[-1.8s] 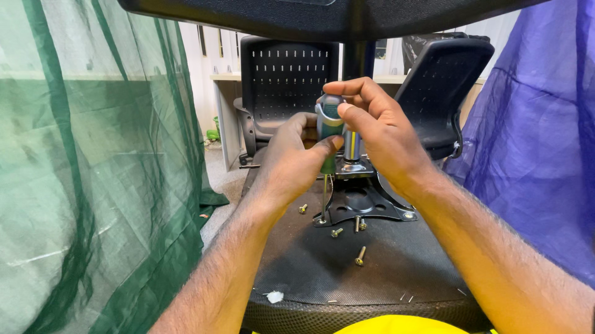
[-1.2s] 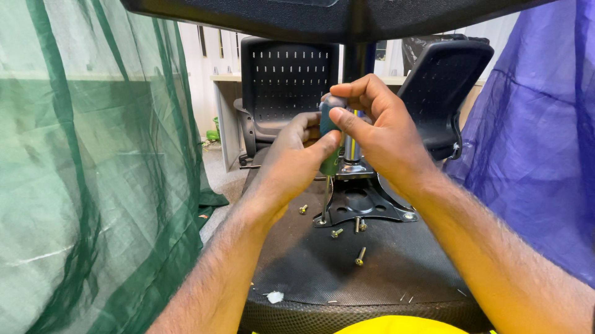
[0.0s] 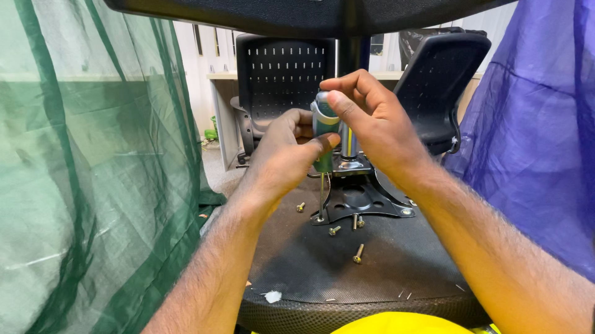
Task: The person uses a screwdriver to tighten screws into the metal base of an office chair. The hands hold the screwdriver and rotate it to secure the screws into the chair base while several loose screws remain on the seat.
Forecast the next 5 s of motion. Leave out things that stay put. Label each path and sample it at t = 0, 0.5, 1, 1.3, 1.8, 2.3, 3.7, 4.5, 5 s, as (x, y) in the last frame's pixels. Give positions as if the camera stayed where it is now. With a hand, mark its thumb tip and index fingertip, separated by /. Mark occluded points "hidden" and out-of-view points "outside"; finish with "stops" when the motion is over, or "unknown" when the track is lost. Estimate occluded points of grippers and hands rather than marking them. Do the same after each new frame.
left hand: (334, 138)/(322, 124) (339, 131)/(333, 115) (341, 138)/(320, 126) (346, 139)/(321, 131) (333, 141)/(322, 126) (337, 140)/(311, 129) (341, 151)/(319, 136) (334, 158)/(333, 140) (349, 162)/(321, 160)
right hand: (334, 97)/(324, 92) (325, 105)/(323, 94) (315, 113)/(322, 94) (311, 110)/(327, 91) (328, 102)/(322, 92) (310, 119)/(328, 93) (329, 116)/(329, 88) (331, 119)/(326, 92) (319, 122)/(332, 92)

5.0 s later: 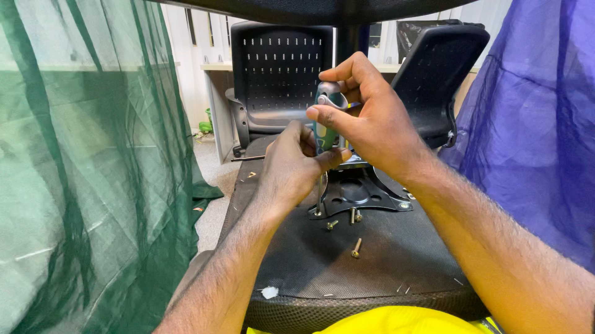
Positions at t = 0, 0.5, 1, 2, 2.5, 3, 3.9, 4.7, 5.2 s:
left hand: (344, 156)/(316, 153) (327, 136)/(319, 113) (335, 127)/(327, 114) (319, 128)/(320, 112) (334, 124)/(313, 110) (333, 129)/(310, 110) (337, 129)/(316, 102) (340, 127)/(317, 107) (331, 127)/(323, 98)
right hand: (313, 114)/(327, 83) (315, 114)/(317, 81) (316, 104)/(316, 80) (331, 91)/(320, 82) (313, 104)/(322, 82) (309, 106)/(323, 81) (309, 108)/(327, 80) (308, 110)/(329, 80) (339, 91)/(327, 78)

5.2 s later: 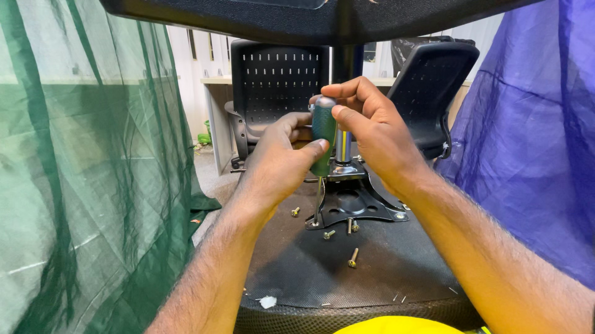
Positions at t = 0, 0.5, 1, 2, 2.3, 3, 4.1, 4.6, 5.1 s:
left hand: (329, 141)/(321, 114) (337, 138)/(320, 126) (330, 145)/(314, 129) (334, 146)/(308, 130) (327, 139)/(320, 124) (332, 138)/(316, 127) (319, 142)/(314, 121) (338, 145)/(318, 126) (324, 145)/(317, 131)
right hand: (335, 108)/(324, 95) (312, 116)/(324, 99) (322, 105)/(320, 96) (310, 120)/(322, 100) (325, 107)/(319, 94) (320, 116)/(323, 97) (327, 105)/(318, 95) (314, 116)/(326, 100) (317, 113)/(322, 100)

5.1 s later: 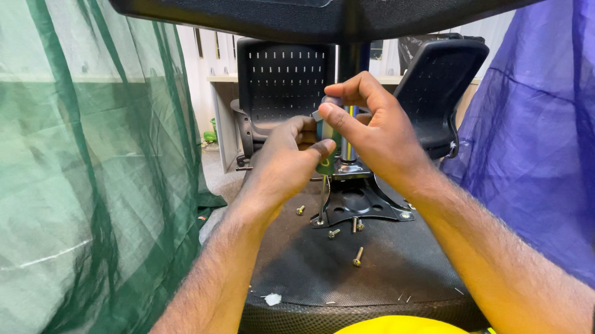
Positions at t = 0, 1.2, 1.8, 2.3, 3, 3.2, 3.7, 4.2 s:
left hand: (331, 143)/(324, 129) (349, 149)/(322, 132) (336, 144)/(323, 130) (341, 144)/(314, 133) (338, 142)/(319, 130) (341, 146)/(317, 133) (335, 142)/(339, 129) (349, 148)/(314, 134)
right hand: (325, 111)/(329, 98) (322, 114)/(335, 100) (331, 109)/(330, 99) (323, 115)/(334, 103) (318, 113)/(333, 96) (315, 112)/(339, 93) (338, 110)/(334, 101) (312, 113)/(335, 99)

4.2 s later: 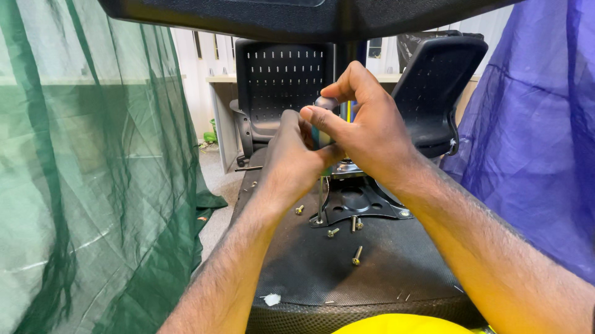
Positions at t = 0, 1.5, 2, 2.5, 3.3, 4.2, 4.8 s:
left hand: (346, 148)/(310, 134) (340, 149)/(323, 133) (340, 153)/(315, 139) (327, 147)/(319, 123) (335, 154)/(317, 131) (333, 145)/(318, 117) (334, 145)/(316, 120)
right hand: (308, 113)/(331, 99) (326, 111)/(330, 98) (315, 124)/(329, 97) (327, 106)/(327, 92) (317, 120)/(326, 97) (328, 115)/(333, 83) (319, 124)/(330, 92)

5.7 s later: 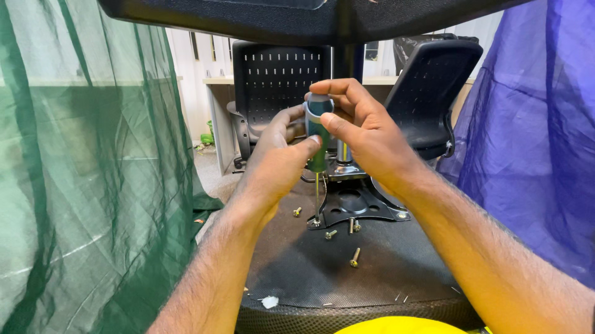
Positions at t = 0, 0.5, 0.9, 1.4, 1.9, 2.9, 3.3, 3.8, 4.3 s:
left hand: (320, 138)/(310, 107) (333, 142)/(316, 124) (328, 145)/(314, 125) (321, 140)/(321, 122) (333, 145)/(316, 128) (322, 136)/(319, 119) (329, 143)/(315, 129) (325, 139)/(314, 125) (321, 135)/(317, 113)
right hand: (322, 120)/(314, 92) (314, 124)/(323, 96) (314, 121)/(323, 92) (325, 114)/(320, 94) (312, 117)/(327, 94) (330, 108)/(323, 91) (306, 124)/(322, 97) (313, 115)/(326, 87) (330, 103)/(328, 85)

